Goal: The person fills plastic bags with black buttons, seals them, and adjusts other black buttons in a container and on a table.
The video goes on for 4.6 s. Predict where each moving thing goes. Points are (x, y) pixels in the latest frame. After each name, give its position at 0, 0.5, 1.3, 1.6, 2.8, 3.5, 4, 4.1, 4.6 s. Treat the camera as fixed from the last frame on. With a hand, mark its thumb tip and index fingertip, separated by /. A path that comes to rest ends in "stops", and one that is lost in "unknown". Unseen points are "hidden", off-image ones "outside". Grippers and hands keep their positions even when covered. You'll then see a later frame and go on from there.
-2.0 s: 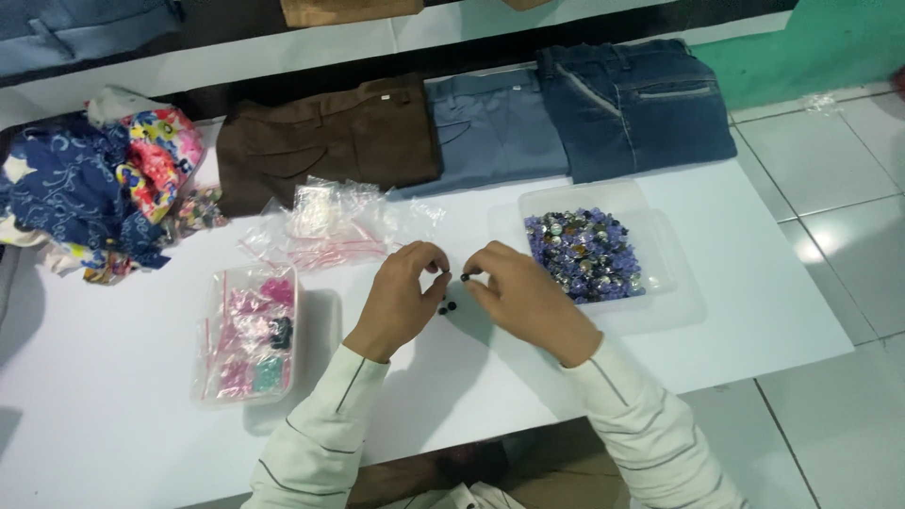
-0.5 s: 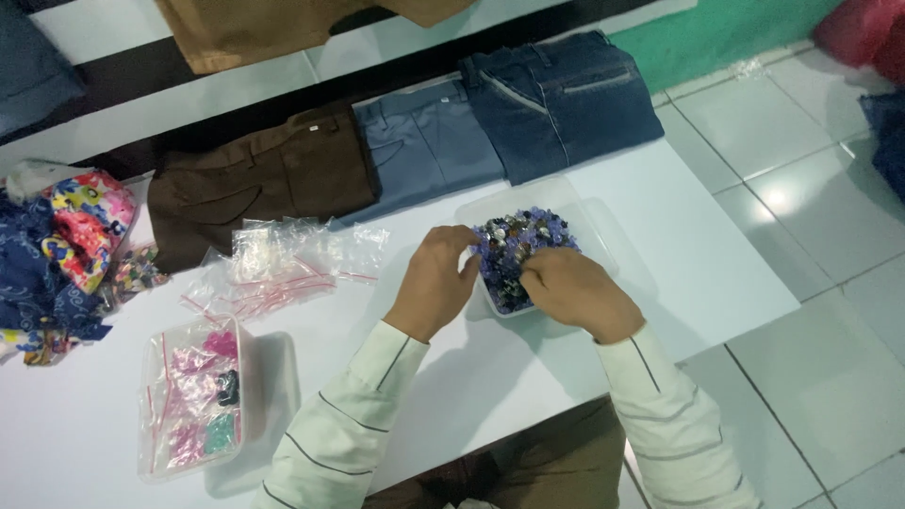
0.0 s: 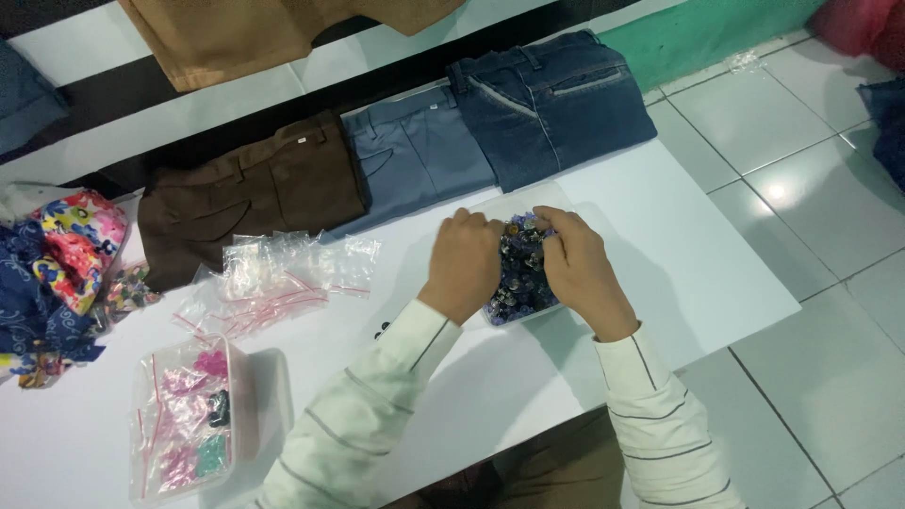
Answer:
few black buttons: hidden hidden hidden hidden hidden (530, 229) (525, 225) (521, 229) (425, 269)
left hand: (488, 249)/(494, 236) (500, 267)/(498, 264) (522, 251)/(532, 245) (502, 248)/(508, 243) (501, 248)/(503, 245) (505, 241)/(513, 236) (503, 237)/(515, 229) (500, 239)/(512, 231) (408, 282)/(423, 265)
right hand: (556, 234)/(535, 209) (571, 228)/(544, 201) (570, 216)/(547, 204) (559, 219)/(542, 210) (542, 251)/(534, 247) (549, 232)/(529, 215) (535, 241)/(518, 212) (531, 241)/(515, 215) (434, 278)/(408, 259)

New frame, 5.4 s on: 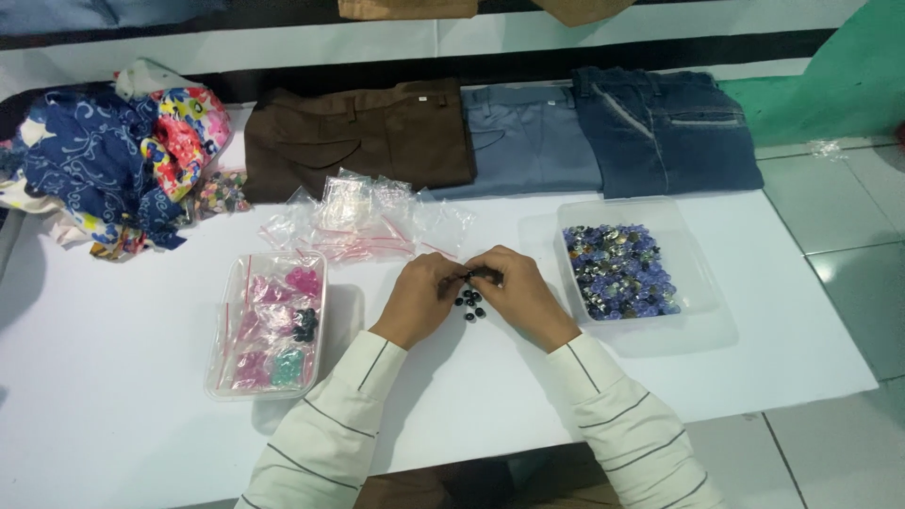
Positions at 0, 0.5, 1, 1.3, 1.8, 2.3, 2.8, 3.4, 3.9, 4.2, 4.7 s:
small clear zip bag: (444, 226) (444, 226) (444, 226) (444, 226) (444, 226) (444, 226) (444, 226) (444, 215) (463, 223) (462, 236) (465, 240)
left hand: (455, 283)/(465, 275) (460, 306)/(452, 287) (462, 296)/(460, 289) (463, 290)/(460, 286) (461, 303)/(456, 294) (464, 317)/(454, 293) (464, 305)/(465, 277) (444, 238)/(448, 236) (469, 232)/(466, 235) (469, 239)/(470, 239) (455, 235)/(461, 238)
right hand: (473, 280)/(462, 266) (482, 297)/(474, 278) (478, 295)/(473, 286) (475, 288)/(472, 281) (476, 301)/(475, 289) (481, 319)/(479, 288) (473, 312)/(466, 277) (497, 245)/(493, 251) (472, 220)/(471, 219) (463, 227)/(462, 224) (477, 228)/(473, 230)

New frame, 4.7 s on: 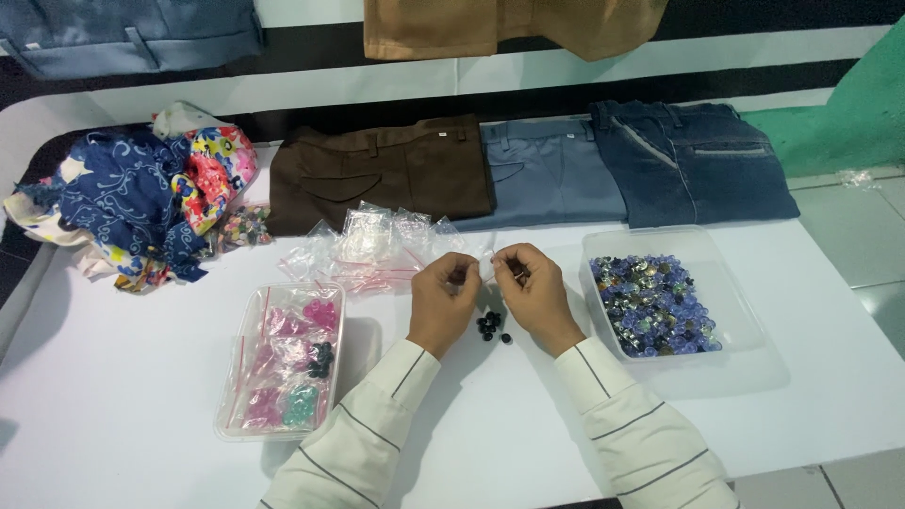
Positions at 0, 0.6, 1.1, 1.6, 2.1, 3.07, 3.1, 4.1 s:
small clear zip bag: (485, 274) (486, 267) (473, 274) (480, 270) (488, 276) (469, 269) stops
left hand: (475, 269)/(481, 272) (474, 270)/(476, 261) (471, 270)/(467, 244) (495, 280)/(492, 237) (508, 285)/(490, 242) (483, 263)/(472, 242) stops
right hand: (498, 263)/(493, 264) (506, 263)/(495, 263) (486, 286)/(478, 281) (491, 277)/(484, 270) (500, 277)/(486, 262) (503, 287)/(495, 273) (502, 293)/(493, 278) (492, 323)/(478, 319)

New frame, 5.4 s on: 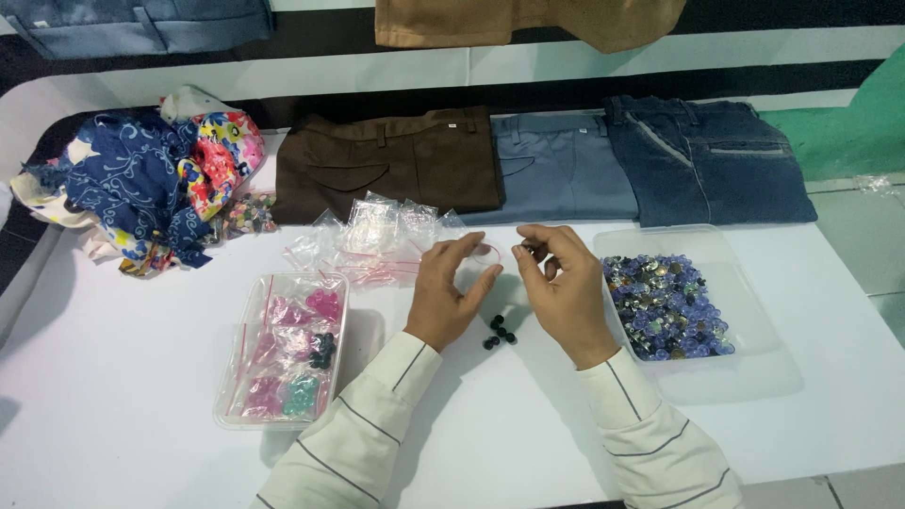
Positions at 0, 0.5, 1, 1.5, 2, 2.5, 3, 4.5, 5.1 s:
small clear zip bag: (478, 269) (466, 259) (462, 259) (479, 269) (469, 263) (467, 265) (490, 273) (492, 275) (499, 280)
bunch of black buttons: (499, 332) (499, 332) (495, 328) (492, 335) (492, 335) (492, 327) (476, 290) (478, 291) (483, 294)
left hand: (497, 268)/(483, 235) (488, 254)/(469, 225) (485, 254)/(465, 227) (503, 270)/(484, 230) (488, 259)/(470, 227) (490, 262)/(470, 229) (517, 282)/(498, 238) (514, 286)/(494, 241) (502, 290)/(501, 245)
right hand: (519, 249)/(518, 231) (512, 264)/(508, 256) (512, 329)/(499, 318) (526, 251)/(518, 242) (508, 303)/(497, 282) (502, 329)/(496, 327) (517, 258)/(512, 245) (490, 282)/(503, 263) (515, 262)/(512, 264)

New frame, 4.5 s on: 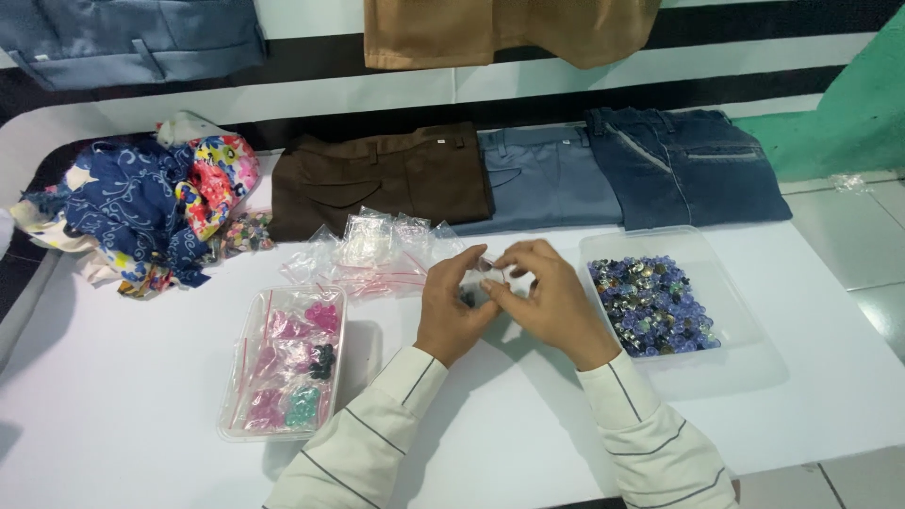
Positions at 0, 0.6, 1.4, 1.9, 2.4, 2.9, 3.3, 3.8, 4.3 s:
small clear zip bag: (482, 281) (489, 286) (490, 310) (486, 306) (484, 324) (469, 349) (478, 353) (448, 339) (308, 302)
bunch of black buttons: (470, 297) (475, 300) (490, 331) (486, 328) (486, 347) (469, 373) (482, 370) (455, 344) (307, 305)
left hand: (504, 291)/(483, 249) (493, 296)/(490, 253) (479, 278)/(486, 275) (470, 280)/(477, 277) (469, 323)/(464, 296) (447, 345)/(441, 330) (455, 348)/(455, 348) (391, 360)/(397, 356) (269, 324)/(254, 327)
right hand: (480, 287)/(492, 269) (504, 268)/(501, 270) (497, 284)/(493, 285) (492, 290)/(490, 278) (491, 313)/(493, 292) (485, 384)/(484, 350) (482, 378)/(487, 365) (453, 347)/(449, 331) (304, 303)/(309, 275)

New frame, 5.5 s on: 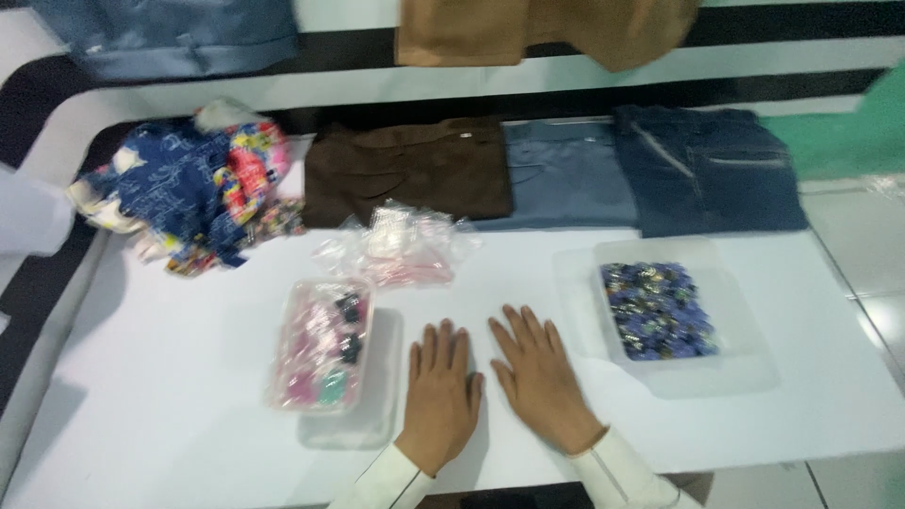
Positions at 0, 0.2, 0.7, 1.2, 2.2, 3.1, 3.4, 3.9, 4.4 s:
left hand: (478, 372)/(464, 330) (493, 355)/(491, 335) (607, 299)/(634, 279) (584, 297)/(618, 281) (593, 301)/(623, 287) (608, 300)/(624, 284) (610, 299)/(620, 289) (605, 288)/(610, 280) (609, 294)/(618, 285)
right hand: (494, 360)/(491, 320) (517, 395)/(522, 346) (639, 403)/(625, 374) (640, 316)/(633, 328) (660, 299)/(649, 285) (660, 292)/(652, 276) (628, 303)/(626, 289) (664, 304)/(655, 285) (636, 295)/(628, 291)

